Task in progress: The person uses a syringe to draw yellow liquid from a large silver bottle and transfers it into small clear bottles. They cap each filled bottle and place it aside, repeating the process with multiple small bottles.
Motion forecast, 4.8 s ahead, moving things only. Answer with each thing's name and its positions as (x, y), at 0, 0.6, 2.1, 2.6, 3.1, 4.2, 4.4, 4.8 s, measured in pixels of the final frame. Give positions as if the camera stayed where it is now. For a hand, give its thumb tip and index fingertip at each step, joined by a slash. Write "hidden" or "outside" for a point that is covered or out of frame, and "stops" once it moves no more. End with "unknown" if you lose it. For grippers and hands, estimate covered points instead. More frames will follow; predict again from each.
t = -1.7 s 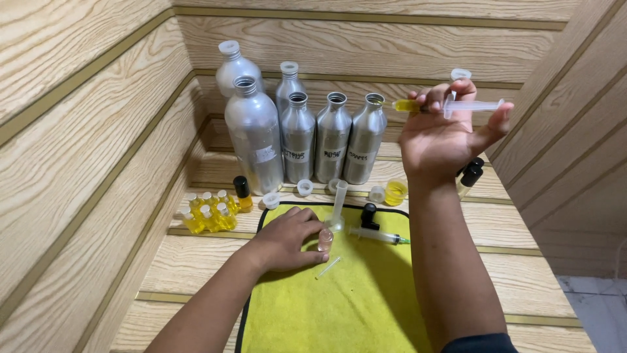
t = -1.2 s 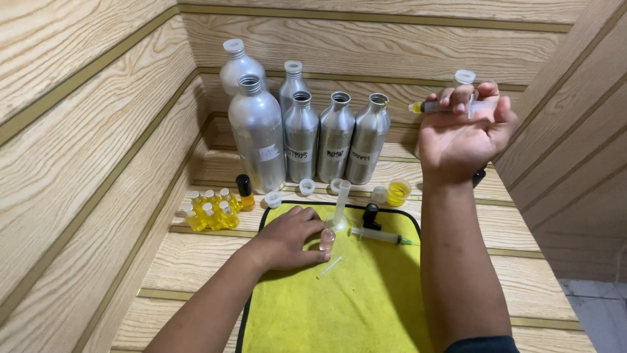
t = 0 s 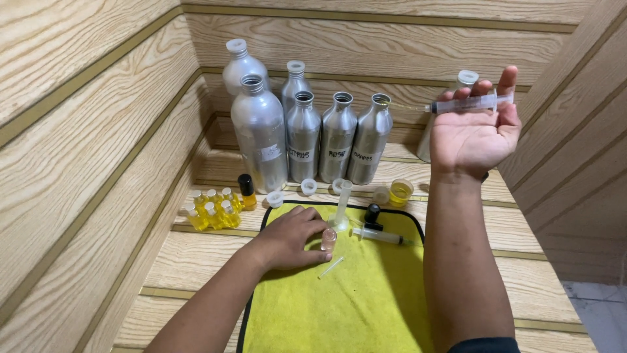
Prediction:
clear plastic syringe with flexible tube: (469, 103) (466, 103) (469, 104) (471, 105) (474, 112) (476, 115) (473, 114) (463, 111)
right hand: (507, 104)/(513, 74) (502, 96)/(496, 88) (509, 95)/(494, 83) (518, 96)/(503, 68) (538, 106)/(480, 107) (557, 117)/(486, 120) (541, 113)/(485, 115) (510, 103)/(489, 105)

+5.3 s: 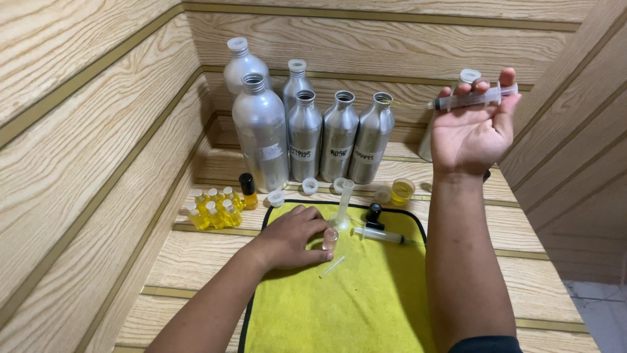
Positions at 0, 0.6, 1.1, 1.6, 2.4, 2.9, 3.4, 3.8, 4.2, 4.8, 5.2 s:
clear plastic syringe with flexible tube: (472, 98) (472, 101) (473, 103) (480, 104) (491, 115) (485, 110) (479, 110) stops
right hand: (516, 97)/(508, 76) (512, 95)/(504, 76) (513, 95)/(508, 76) (530, 94)/(524, 63) (564, 121)/(493, 85) (562, 115)/(492, 114) (541, 109)/(493, 110) (536, 108)/(493, 109) (533, 107)/(492, 106) stops

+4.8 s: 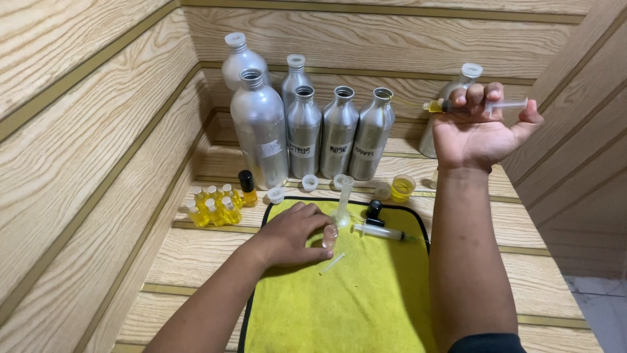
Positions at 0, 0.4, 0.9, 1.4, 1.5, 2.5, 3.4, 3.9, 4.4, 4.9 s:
clear plastic syringe with flexible tube: (476, 105) (476, 105) (492, 103) (500, 106) (500, 105) (476, 103) (476, 110) (475, 111) (472, 112) (465, 103)
right hand: (530, 102)/(493, 100) (532, 101)/(493, 100) (554, 109)/(523, 91) (557, 108)/(529, 96) (557, 107)/(527, 96) (531, 88)/(492, 81) (526, 91)/(493, 87) (524, 92)/(500, 88) (518, 93)/(504, 90) (502, 83)/(489, 80)

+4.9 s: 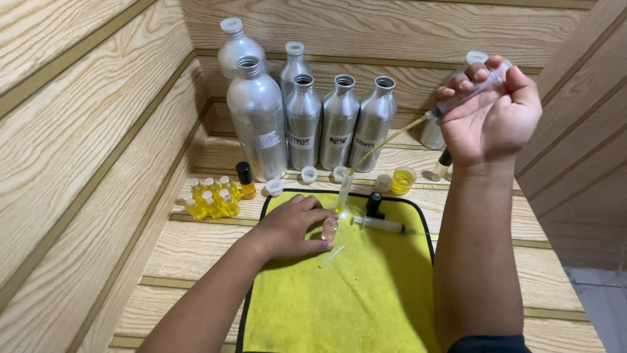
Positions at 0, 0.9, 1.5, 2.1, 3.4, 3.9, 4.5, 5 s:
right hand: (510, 71)/(496, 67) (535, 65)/(474, 43) (539, 64)/(470, 78) (528, 63)/(478, 78) (493, 64)/(473, 67) (522, 65)/(474, 53) (530, 70)/(469, 74) (516, 72)/(470, 73)

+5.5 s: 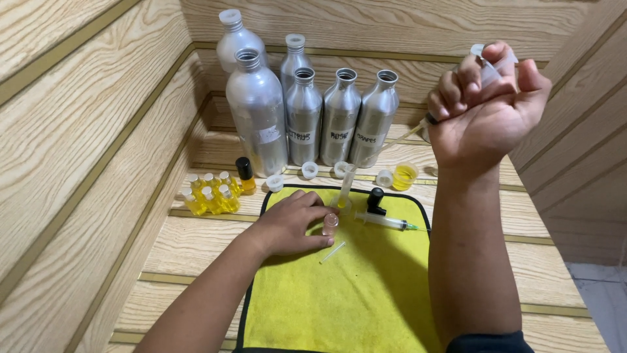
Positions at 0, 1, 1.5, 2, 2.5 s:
clear plastic syringe with flexible tube: (470, 89) (494, 79) (450, 99) (452, 99) (457, 94)
right hand: (524, 65)/(487, 60) (525, 58)/(506, 60) (471, 67)/(448, 70) (492, 62)/(445, 56) (507, 61)/(451, 69)

